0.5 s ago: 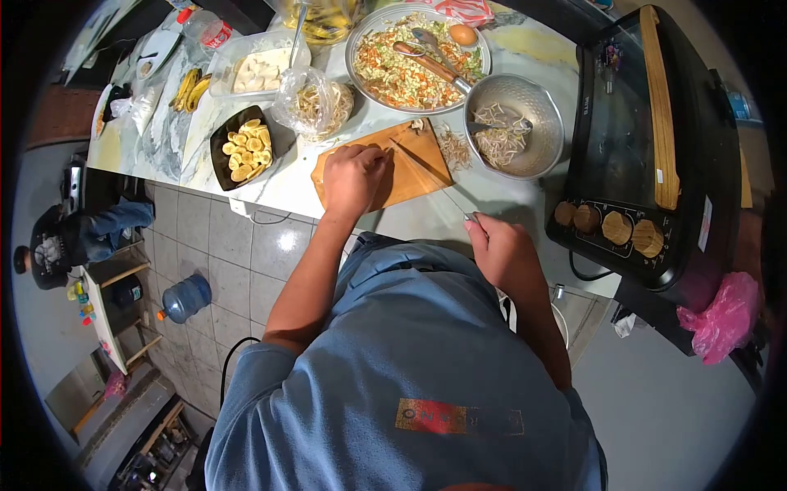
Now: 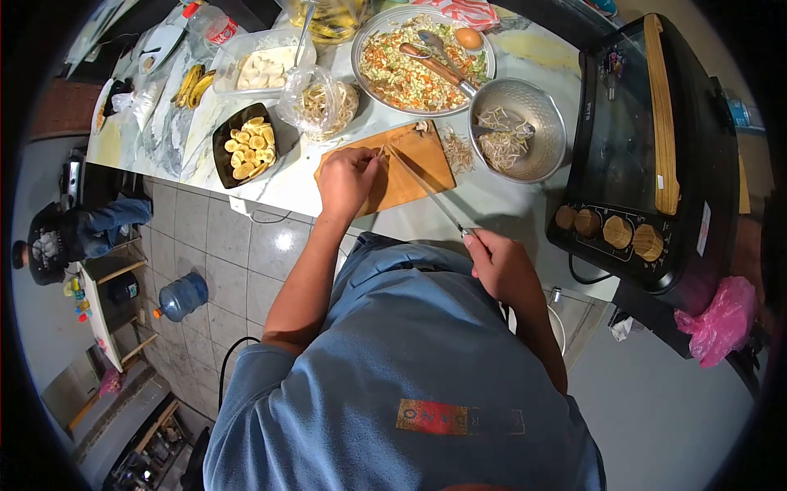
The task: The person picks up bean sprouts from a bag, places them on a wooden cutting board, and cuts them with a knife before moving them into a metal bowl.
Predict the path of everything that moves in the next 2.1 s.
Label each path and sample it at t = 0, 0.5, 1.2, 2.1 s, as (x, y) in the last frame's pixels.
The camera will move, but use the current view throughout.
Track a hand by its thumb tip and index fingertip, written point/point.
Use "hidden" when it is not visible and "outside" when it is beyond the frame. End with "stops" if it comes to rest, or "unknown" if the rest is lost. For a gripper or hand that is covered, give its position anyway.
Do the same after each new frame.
long steel kitchen knife: (441, 206) (437, 206) (444, 193) (445, 187)
small bunch of bean sprouts: (381, 152) (378, 152) (373, 149) (363, 145)
left hand: (376, 160)/(369, 157) (377, 162)/(369, 159) (368, 158)/(363, 153) (359, 155)/(354, 149)
right hand: (469, 238)/(474, 251) (464, 237)/(469, 249) (471, 229)/(478, 210) (472, 224)/(480, 210)

